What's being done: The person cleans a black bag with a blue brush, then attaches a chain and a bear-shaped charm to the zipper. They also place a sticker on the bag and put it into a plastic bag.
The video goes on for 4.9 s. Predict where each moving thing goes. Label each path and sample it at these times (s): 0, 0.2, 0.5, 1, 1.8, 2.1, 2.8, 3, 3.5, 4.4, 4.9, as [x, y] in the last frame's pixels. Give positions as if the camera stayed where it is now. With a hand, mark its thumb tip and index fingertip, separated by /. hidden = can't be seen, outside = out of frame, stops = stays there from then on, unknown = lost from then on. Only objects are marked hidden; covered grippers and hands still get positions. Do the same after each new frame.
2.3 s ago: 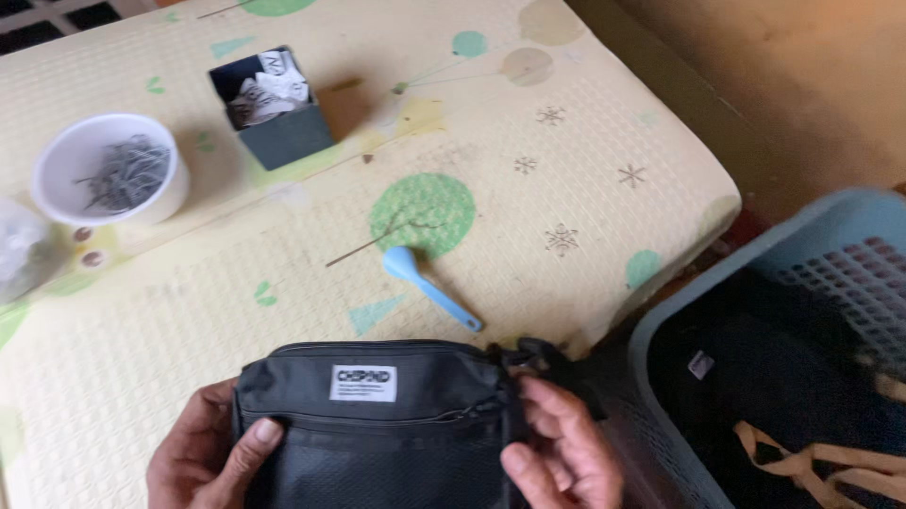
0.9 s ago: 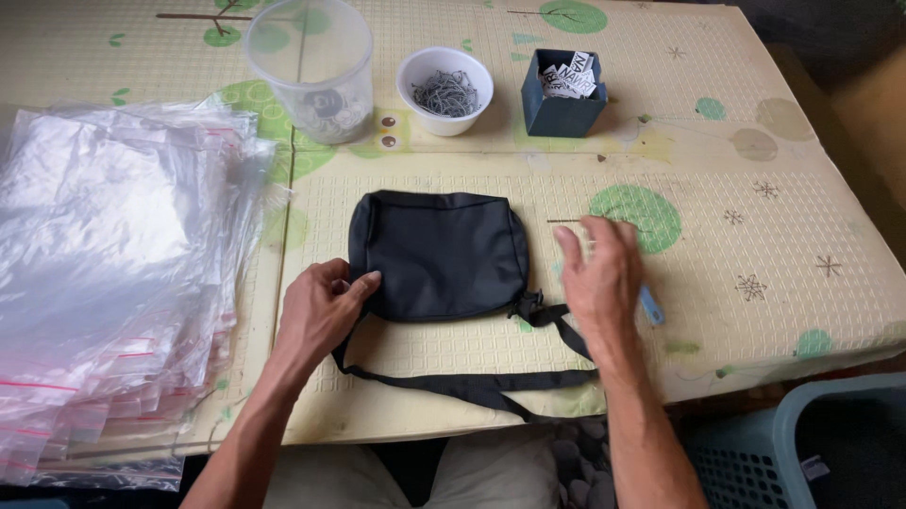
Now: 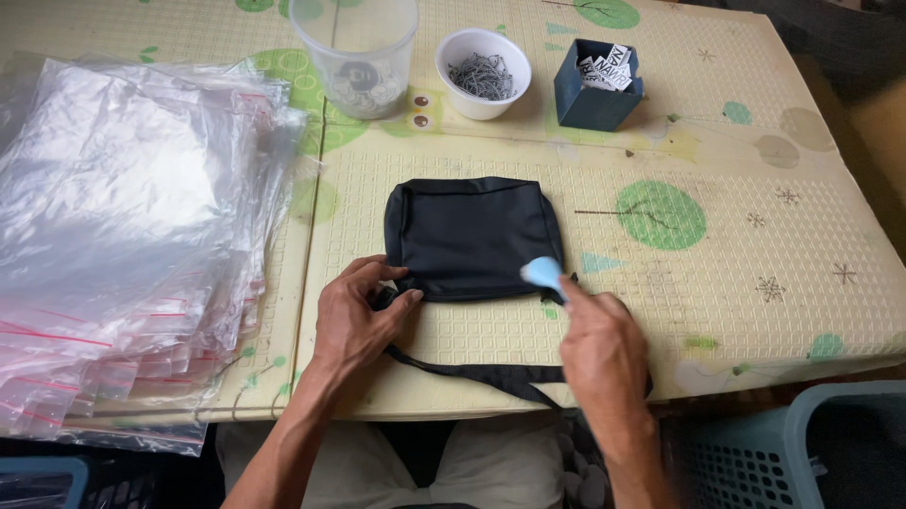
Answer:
light blue brush: [558, 287] [556, 261] [589, 257] [489, 238] [540, 205] [433, 262] [400, 216] [402, 231] [501, 177] [442, 222] [505, 201]
left hand: [418, 295]/[406, 276] [420, 287]/[403, 270] [421, 288]/[405, 268] [421, 283]/[402, 262] [423, 282]/[400, 261] [420, 289]/[395, 263] [422, 279]/[391, 263] [421, 282]/[390, 258] [417, 279]/[394, 246] stops
right hand: [574, 310]/[566, 280] [569, 294]/[568, 252] [593, 290]/[585, 256] [504, 267]/[492, 224] [548, 242]/[536, 202] [444, 282]/[428, 246] [408, 232]/[391, 195] [408, 249]/[390, 214] [506, 204]/[495, 172] [446, 249]/[438, 211] [511, 224]/[501, 189]

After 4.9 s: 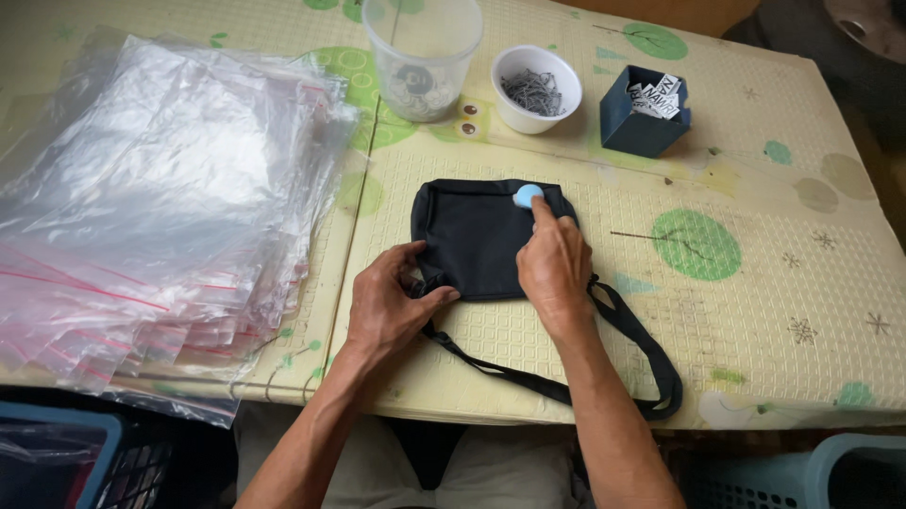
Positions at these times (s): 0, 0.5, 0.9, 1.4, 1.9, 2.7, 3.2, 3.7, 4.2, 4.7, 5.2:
light blue brush: [538, 211] [473, 282] [579, 289] [579, 205] [624, 252] [629, 328] [577, 328] [576, 330] [587, 325] [575, 330] [579, 302]
left hand: [454, 293]/[422, 243] [448, 294]/[419, 229] [447, 283]/[440, 264] [446, 283]/[439, 256] [447, 283]/[439, 256] [468, 305]/[448, 286] [482, 293]/[475, 291] [473, 279]/[475, 289] [487, 294]/[478, 298] [486, 261]/[479, 268] [496, 255]/[488, 263]
right hand: [542, 234]/[535, 199] [487, 297]/[458, 266] [601, 328]/[583, 279] [586, 221]/[575, 194] [637, 268]/[635, 241] [629, 356]/[640, 316] [581, 353]/[585, 320] [577, 351]/[584, 321] [592, 351]/[591, 326] [580, 354]/[582, 329] [578, 311]/[581, 289]

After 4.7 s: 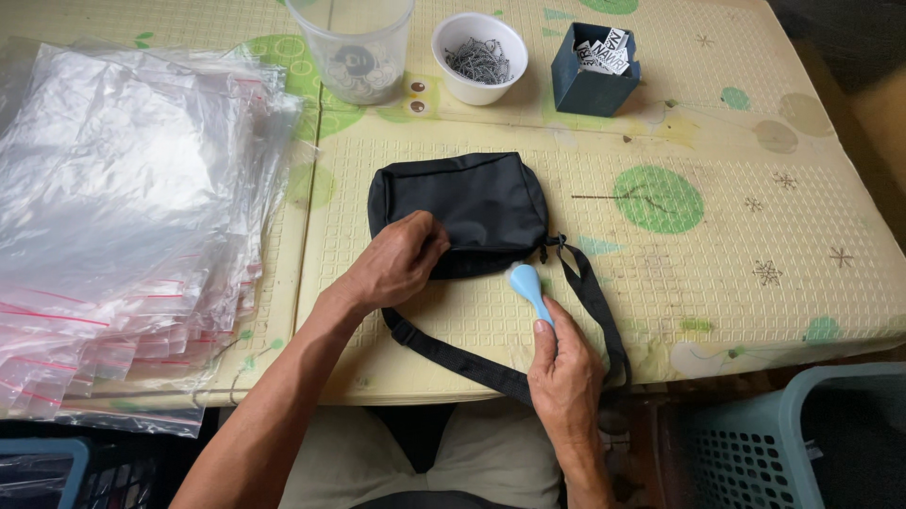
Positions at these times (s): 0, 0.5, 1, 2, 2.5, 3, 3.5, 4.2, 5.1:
light blue brush: [538, 301] [540, 273] [487, 264] [455, 289] [429, 279] [539, 317] [576, 245] [557, 308] [589, 256]
left hand: [442, 241]/[436, 249] [450, 234]/[443, 243] [438, 222]/[438, 234] [435, 228]/[433, 238] [433, 226]/[431, 235] [435, 232]/[431, 244] [453, 258]/[448, 253] [546, 272]/[523, 245] [427, 252]/[405, 230]
right hand: [544, 324]/[546, 300] [539, 282]/[541, 259] [494, 278]/[489, 260] [465, 302]/[450, 286] [428, 289]/[420, 277] [546, 327]/[531, 305] [552, 255]/[561, 272] [532, 334]/[538, 346] [595, 277]/[604, 242]

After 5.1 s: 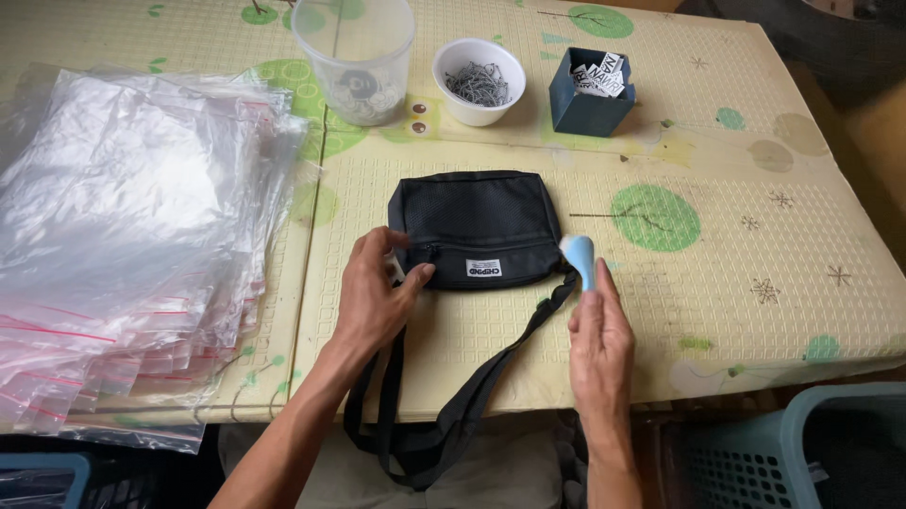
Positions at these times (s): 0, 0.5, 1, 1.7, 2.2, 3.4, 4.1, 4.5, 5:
light blue brush: [586, 274] [566, 256] [486, 264] [557, 258] [431, 198] [472, 252] [552, 207] [560, 252] [548, 253]
left hand: [428, 269]/[407, 247] [422, 274]/[404, 247] [425, 284]/[405, 247] [435, 265]/[407, 250] [422, 269]/[399, 252] [426, 266]/[407, 236] [425, 268]/[407, 236] [428, 265]/[407, 233] [416, 227]/[415, 193]
right hand: [592, 296]/[601, 261] [573, 285]/[566, 248] [505, 295]/[490, 256] [565, 286]/[564, 241] [439, 209]/[431, 179] [492, 272]/[467, 240] [559, 223]/[544, 201] [570, 267]/[546, 246] [560, 269]/[540, 243]

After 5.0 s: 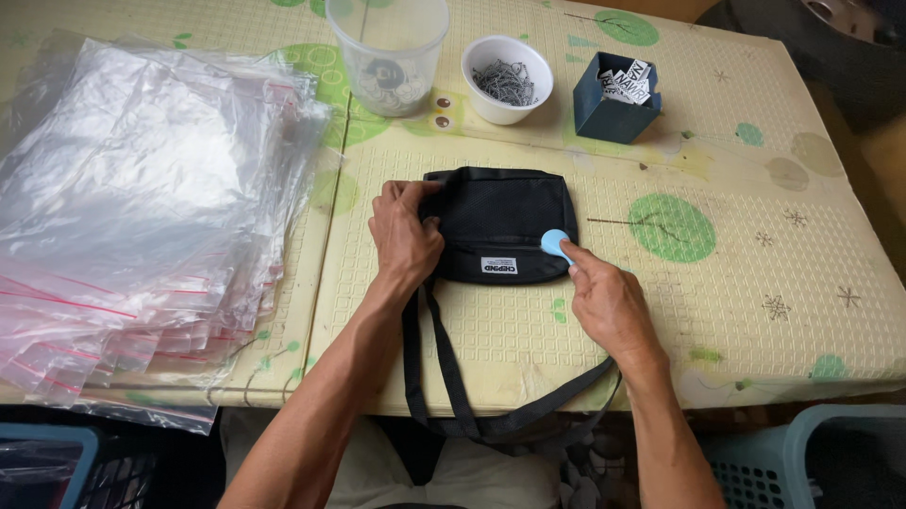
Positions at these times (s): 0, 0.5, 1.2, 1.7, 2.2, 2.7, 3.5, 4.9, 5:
light blue brush: [568, 256] [461, 192] [570, 163] [537, 245] [548, 194] [462, 283] [564, 324] [559, 279] [489, 316]
left hand: [435, 223]/[436, 189] [433, 230]/[440, 208] [442, 222]/[436, 202] [437, 214]/[427, 193] [434, 221]/[431, 184] [441, 217]/[429, 182] [491, 263]/[485, 268] [490, 244]/[485, 249] [491, 244]/[486, 250]
right hand: [579, 273]/[559, 246] [476, 196]/[453, 176] [576, 177]/[568, 151] [541, 262]/[526, 232] [551, 215]/[537, 190] [469, 299]/[461, 262] [567, 348]/[566, 311] [559, 299]/[556, 269] [499, 318]/[475, 299]

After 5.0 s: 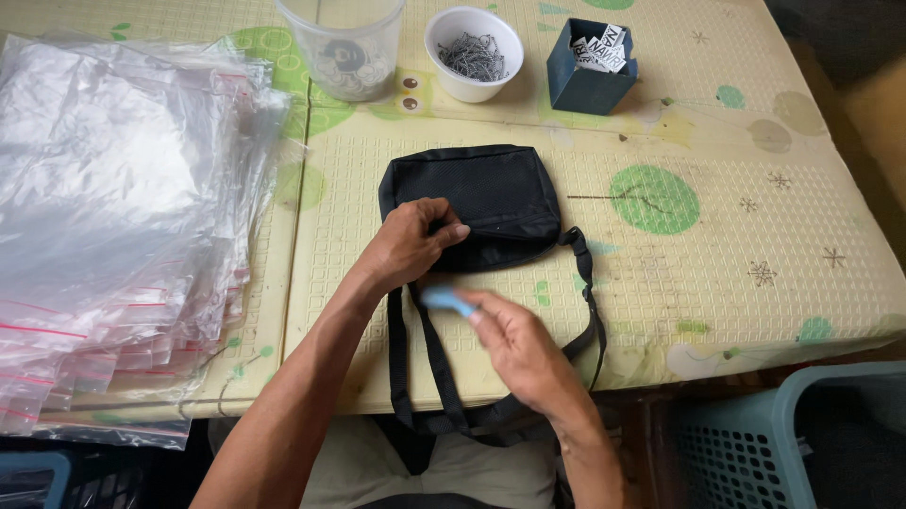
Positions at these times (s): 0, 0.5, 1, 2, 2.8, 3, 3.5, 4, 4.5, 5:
black bag with strap: [470, 206] [468, 204] [469, 203] [457, 207] stops
light blue brush: [464, 307] [545, 251] [523, 267] [629, 252] [629, 256] stops
left hand: [464, 231]/[460, 237] [459, 234]/[457, 242] [465, 234]/[458, 242] [429, 248]/[422, 248] [368, 200]/[381, 182] [422, 250]/[421, 217] [432, 249]/[429, 251] stops
right hand: [475, 309]/[451, 290] [554, 270]/[543, 242] [534, 287]/[529, 250] [623, 270]/[635, 251] [591, 275]/[609, 255] [557, 288]/[575, 265] [529, 253]/[529, 255] [495, 250]/[530, 237] [515, 240]/[538, 221] [522, 251]/[533, 220]

